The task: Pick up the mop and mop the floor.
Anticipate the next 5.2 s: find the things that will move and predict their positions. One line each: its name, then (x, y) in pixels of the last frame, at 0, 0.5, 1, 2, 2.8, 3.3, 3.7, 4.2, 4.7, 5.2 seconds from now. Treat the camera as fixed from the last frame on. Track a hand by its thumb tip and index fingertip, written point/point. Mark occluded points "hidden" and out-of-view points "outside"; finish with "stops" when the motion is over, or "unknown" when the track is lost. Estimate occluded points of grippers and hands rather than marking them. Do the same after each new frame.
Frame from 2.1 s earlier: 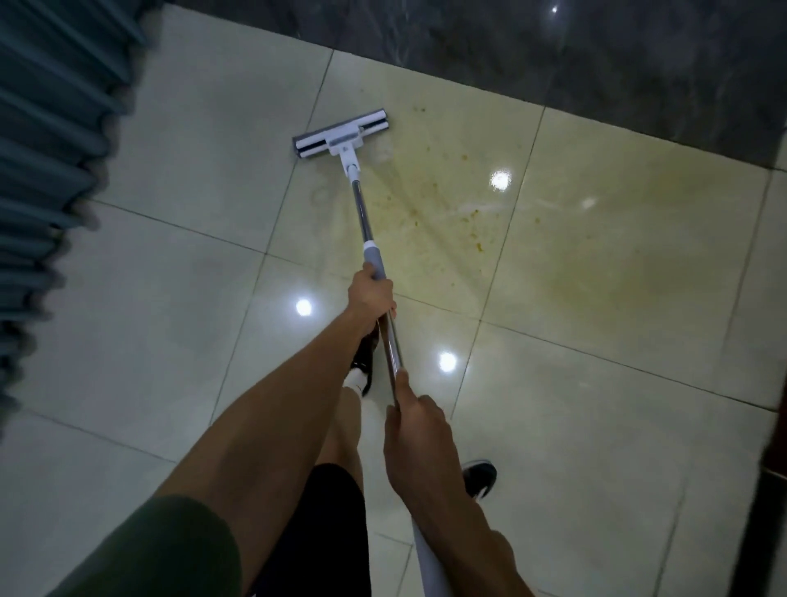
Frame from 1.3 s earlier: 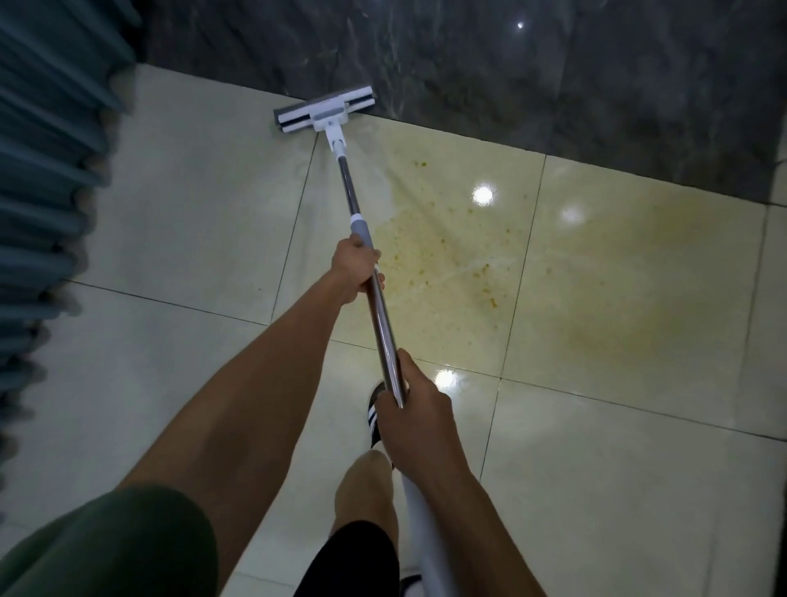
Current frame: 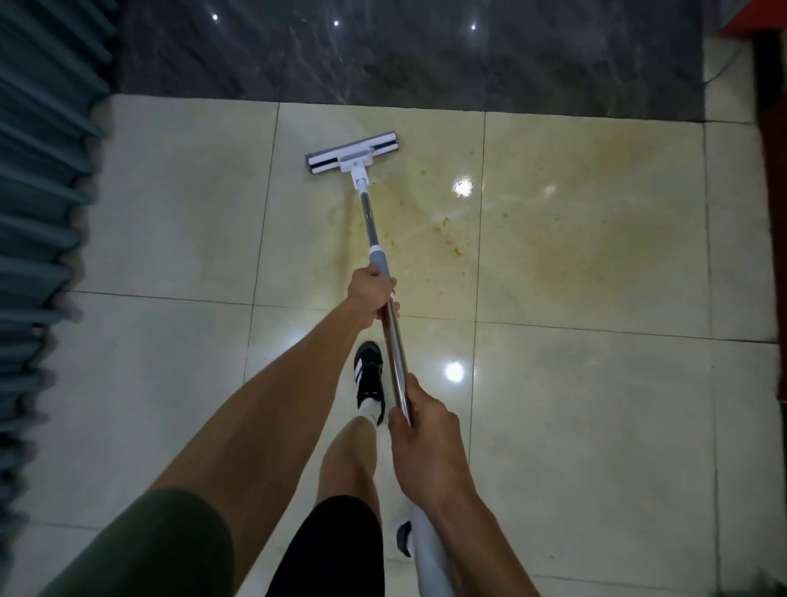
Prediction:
white sponge mop with metal handle: (392, 341) (344, 194) (366, 232) (439, 388) (426, 169) (461, 283) (520, 443) (545, 427) (541, 236) (544, 191)
left hand: (393, 284)/(382, 276) (352, 156)/(342, 151) (376, 191)/(364, 187) (443, 325)/(429, 309) (434, 139)/(423, 142) (465, 238)/(455, 232) (516, 373)/(504, 366) (536, 353)/(521, 350) (539, 201)/(525, 200) (545, 161)/(527, 153)
right hand: (399, 405)/(395, 371) (332, 209)/(344, 192) (360, 255)/(364, 238) (447, 458)/(441, 424) (426, 178)/(427, 168) (467, 321)/(469, 299) (548, 538)/(539, 501) (575, 501)/(570, 457) (562, 260)/(563, 234) (565, 197)/(571, 178)

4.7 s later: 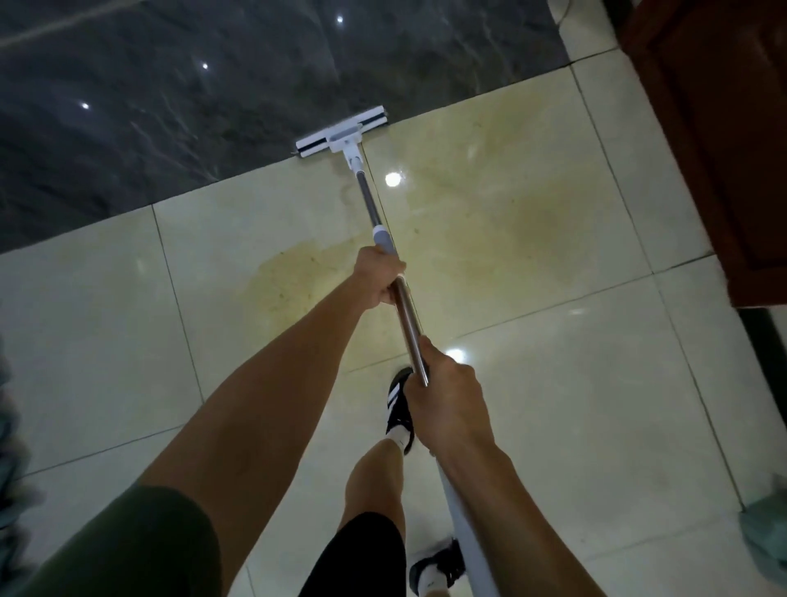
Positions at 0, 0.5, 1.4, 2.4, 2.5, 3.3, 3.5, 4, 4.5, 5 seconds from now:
white sponge mop with metal handle: (408, 320) (397, 269) (586, 550) (521, 252) (512, 212) (585, 365) (631, 453) (657, 463) (620, 246) (626, 185)
left hand: (404, 268)/(394, 266) (395, 222)/(379, 214) (558, 457)/(542, 448) (507, 204)/(495, 207) (498, 161)/(490, 173) (565, 305)/(553, 304) (608, 385)/(591, 381) (623, 383)/(610, 375) (603, 205)/(589, 202) (610, 147)/(593, 148)
right hand: (419, 370)/(415, 333) (399, 299)/(405, 267) outside (547, 268)/(546, 247) (536, 225)/(537, 208) (630, 418)/(620, 382) (694, 542)/(678, 493) (728, 546)/(708, 499) (667, 271)/(662, 253) (674, 192)/(666, 185)

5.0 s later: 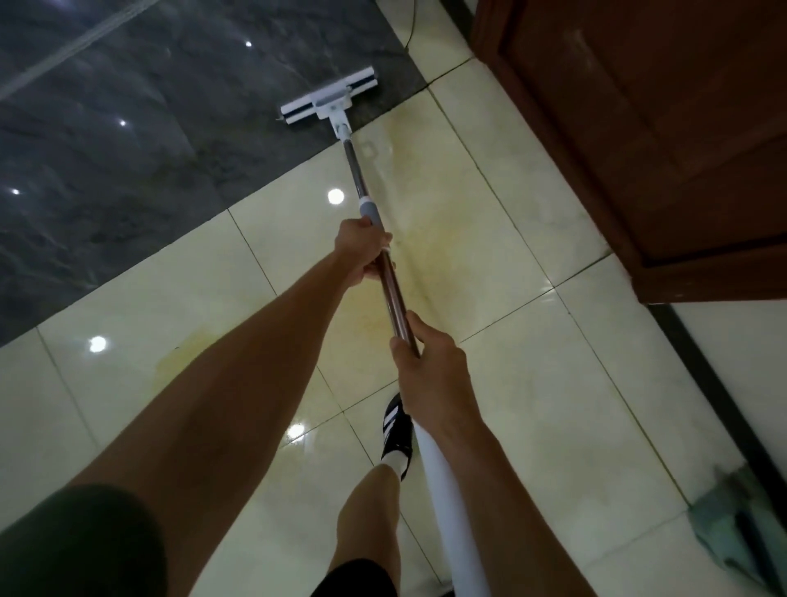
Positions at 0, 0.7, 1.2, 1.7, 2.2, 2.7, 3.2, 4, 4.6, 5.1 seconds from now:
white sponge mop with metal handle: (393, 295) (528, 587) outside (537, 380) (534, 288) (633, 516) outside (713, 486) (701, 402) outside
left hand: (390, 239)/(381, 238) (516, 484)/(501, 477) (555, 524)/(539, 512) (524, 310)/(511, 306) (519, 227)/(509, 230) (605, 424)/(593, 421) outside/(671, 576) (673, 404)/(667, 394) (663, 326)/(645, 317) (758, 554)/(714, 512)
right hand: (398, 333)/(409, 308) outside outside (571, 440)/(572, 406) (569, 324)/(569, 300) outside/(685, 562) outside (783, 573)/(765, 524) (782, 464)/(759, 421) outside

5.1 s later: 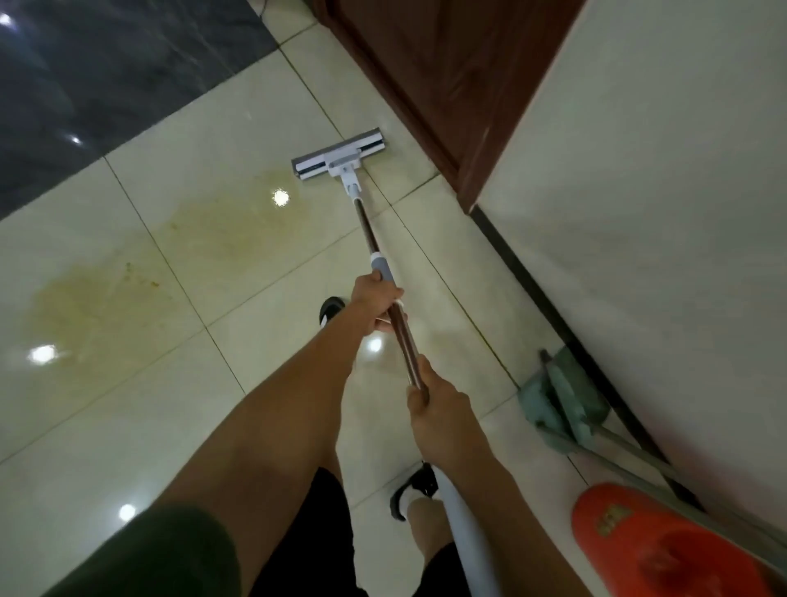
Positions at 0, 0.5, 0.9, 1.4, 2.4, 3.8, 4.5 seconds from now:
white sponge mop with metal handle: (407, 347) (451, 463) (442, 430) (309, 269) (281, 381) (190, 275) (217, 414)
left hand: (400, 295)/(387, 281) (441, 395)/(429, 381) (431, 366)/(426, 365) (309, 232)/(303, 229) (283, 326)/(281, 329) (185, 233)/(183, 239) (217, 361)/(215, 365)
right hand: (414, 378)/(418, 348) (470, 539)/(474, 482) (450, 503)/(454, 448) (294, 303)/(305, 268) (274, 424)/(275, 400) (168, 304)/(174, 267) (203, 472)/(204, 431)

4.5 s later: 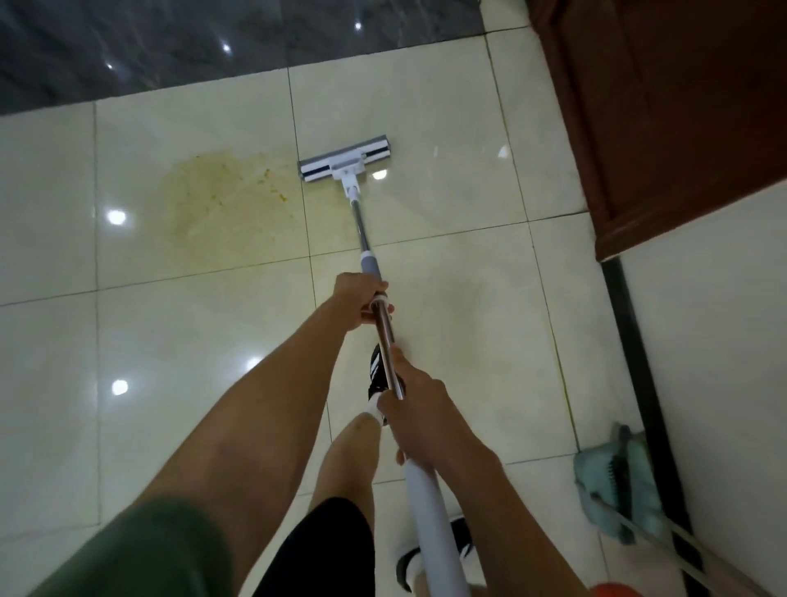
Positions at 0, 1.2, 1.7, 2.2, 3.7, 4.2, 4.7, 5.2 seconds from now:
white sponge mop with metal handle: (386, 337) (352, 365) (236, 193) (250, 323) (179, 253) (115, 193) (200, 360) (256, 485)
left hand: (387, 289)/(382, 292) (347, 315)/(343, 313) (246, 167)/(244, 172) (261, 281)/(260, 285) (188, 225)/(186, 230) (128, 170)/(126, 175) (204, 321)/(204, 330) (255, 428)/(254, 432)
right hand: (385, 384)/(388, 347) (347, 420)/(353, 370) (213, 213)/(218, 179) (228, 373)/(233, 318) (154, 280)/(164, 243) (91, 211)/(98, 181) (190, 411)/(183, 363) (254, 578)/(232, 507)

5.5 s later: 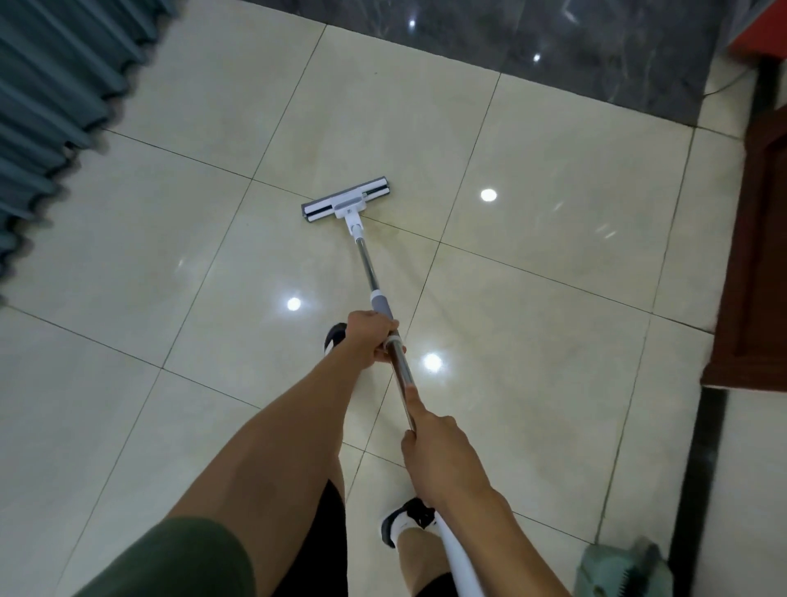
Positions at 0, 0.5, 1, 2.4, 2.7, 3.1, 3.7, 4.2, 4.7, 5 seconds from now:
white sponge mop with metal handle: (402, 369) (314, 186) (283, 136) (393, 371) (322, 271) (231, 145) (256, 204) (386, 347) (386, 301) (378, 258)
left hand: (398, 327)/(391, 330) (320, 165)/(316, 170) (293, 120)/(289, 125) (380, 335)/(378, 336) (320, 248)/(316, 249) (235, 136)/(230, 139) (254, 185)/(253, 194) (367, 315)/(366, 322) (364, 280)/(362, 284) (352, 241)/(351, 245)
right hand: (411, 428)/(410, 374) (308, 208)/(312, 175) (276, 150)/(281, 125) (427, 437)/(398, 368) (336, 309)/(320, 258) (238, 160)/(222, 132) (262, 227)/(254, 191) (414, 388)/(392, 341) (412, 326)/(396, 291) (399, 268)/(386, 244)

